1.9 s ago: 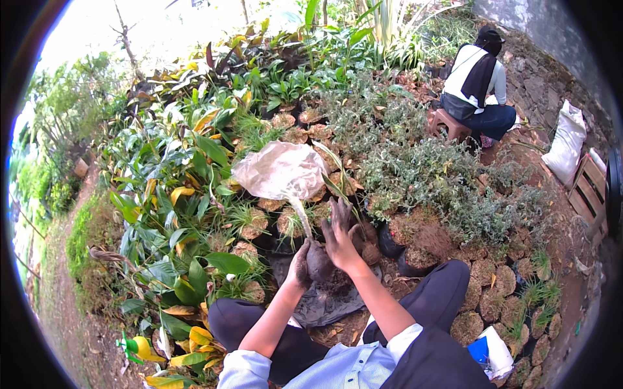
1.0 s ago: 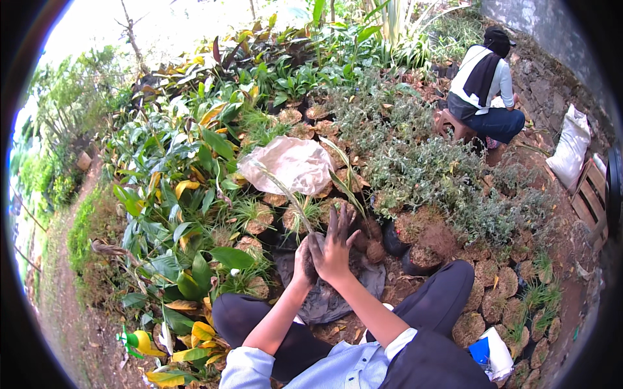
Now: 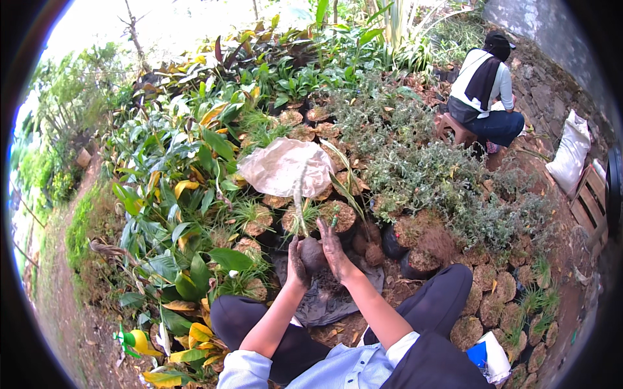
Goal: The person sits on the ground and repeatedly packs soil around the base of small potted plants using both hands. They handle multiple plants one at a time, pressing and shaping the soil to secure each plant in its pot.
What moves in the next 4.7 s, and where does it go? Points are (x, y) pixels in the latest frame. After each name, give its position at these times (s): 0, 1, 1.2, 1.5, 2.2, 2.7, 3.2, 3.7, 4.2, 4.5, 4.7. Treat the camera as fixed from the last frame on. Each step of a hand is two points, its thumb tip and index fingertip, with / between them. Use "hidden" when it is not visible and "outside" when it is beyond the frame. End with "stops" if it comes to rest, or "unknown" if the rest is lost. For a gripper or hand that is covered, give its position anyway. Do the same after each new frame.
soil ball with a long-leaf plant: (312, 255) (316, 258) (318, 258) (327, 255) (324, 262) (344, 265) (358, 258) (357, 268) (361, 258) (358, 262) (359, 267)
left hand: (295, 237)/(314, 238) (310, 246)/(317, 242) (305, 243)/(314, 240) (304, 242)/(310, 231) (300, 241)/(317, 237) (346, 244)/(348, 246) (352, 235)/(362, 234) (358, 241)/(363, 245) (345, 232)/(360, 236) (343, 227)/(352, 237) (350, 238)/(359, 245)
right hand: (341, 223)/(324, 219) (310, 242)/(323, 218) (318, 230)/(322, 220) (335, 235)/(327, 242) (339, 243)/(323, 242) (361, 233)/(344, 235) (374, 236)/(361, 232) (377, 241)/(360, 239) (363, 256)/(376, 235) (353, 262)/(374, 240) (360, 268)/(361, 262)

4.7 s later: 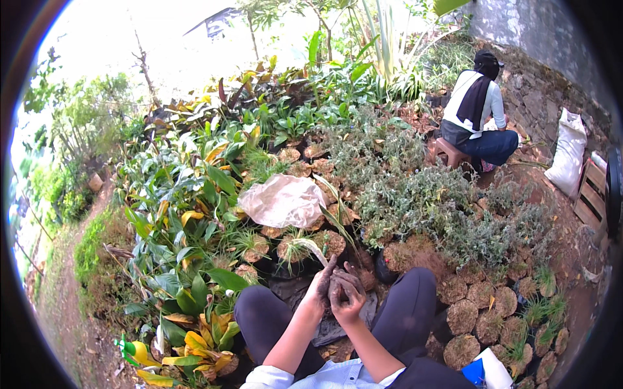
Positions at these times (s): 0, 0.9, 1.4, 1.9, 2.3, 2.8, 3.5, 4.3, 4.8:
soil ball with a long-leaf plant: (337, 285) (334, 279) (334, 274) (341, 262) (309, 260) (293, 274) (301, 267) (329, 262) (339, 260)
left hand: (331, 260)/(339, 266) (319, 260)/(320, 252) (321, 254)/(331, 253) (331, 245)/(342, 243) (294, 241)/(307, 244) (283, 258)/(293, 263) (292, 251)/(302, 256) (320, 241)/(329, 248) (333, 236)/(344, 246)
right hand: (334, 284)/(336, 279) (326, 275)/(330, 268) (327, 270)/(331, 264) (335, 264)/(339, 251) (332, 261)/(334, 262) (313, 319)/(306, 311) (319, 318)/(317, 312) (328, 294)/(328, 291) (350, 273)/(345, 273)

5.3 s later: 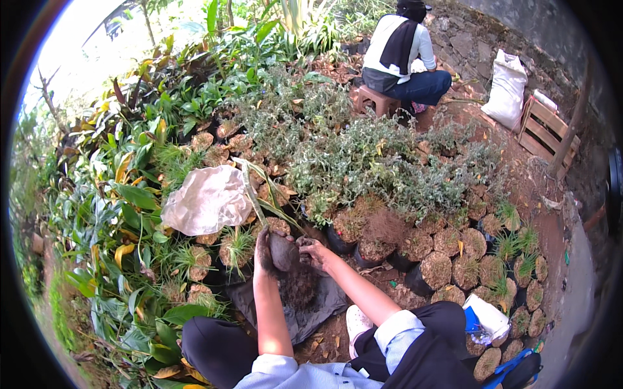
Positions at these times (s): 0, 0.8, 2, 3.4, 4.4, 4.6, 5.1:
soil ball with a long-leaf plant: (283, 253) (244, 267) (413, 265) (312, 227) (267, 249) (265, 248) (271, 246)
small clump of dark soil: (305, 253) (277, 248) (440, 246) (363, 209) (310, 227) (310, 231) (310, 226)
left hand: (264, 226)/(280, 234) (219, 244)/(236, 247) (407, 237)/(419, 248) (300, 196)/(313, 205) (254, 218)/(268, 227) (252, 217)/(265, 226) (257, 215)/(271, 223)
right hand: (297, 250)/(299, 244) (273, 229)/(266, 237) (448, 230)/(441, 229) (371, 197)/(363, 200) (311, 223)/(300, 220) (309, 228)/(300, 225) (310, 230)/(304, 223)

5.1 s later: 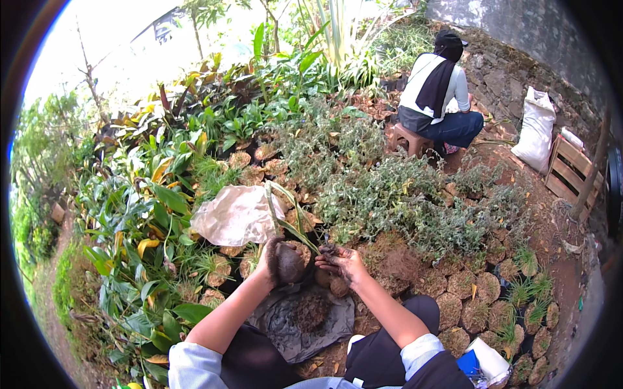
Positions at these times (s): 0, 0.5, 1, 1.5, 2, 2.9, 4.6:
soil ball with a long-leaf plant: (288, 265) (293, 263) (293, 263) (292, 262) (292, 262) (292, 262) (309, 290)
small clump of dark soil: (328, 253) (335, 259) (338, 262) (322, 262) (322, 260) (322, 259) (341, 262)
left hand: (280, 235)/(291, 244) (285, 235)/(297, 244) (283, 235)/(296, 242) (282, 233)/(296, 242) (281, 234)/(293, 241) (280, 233)/(295, 242) (290, 281)/(303, 275)
right hand: (327, 256)/(322, 249) (339, 248)/(332, 252) (347, 240)/(340, 258) (328, 258)/(318, 251) (329, 255)/(319, 250) (328, 255)/(320, 248) (339, 259)/(333, 255)

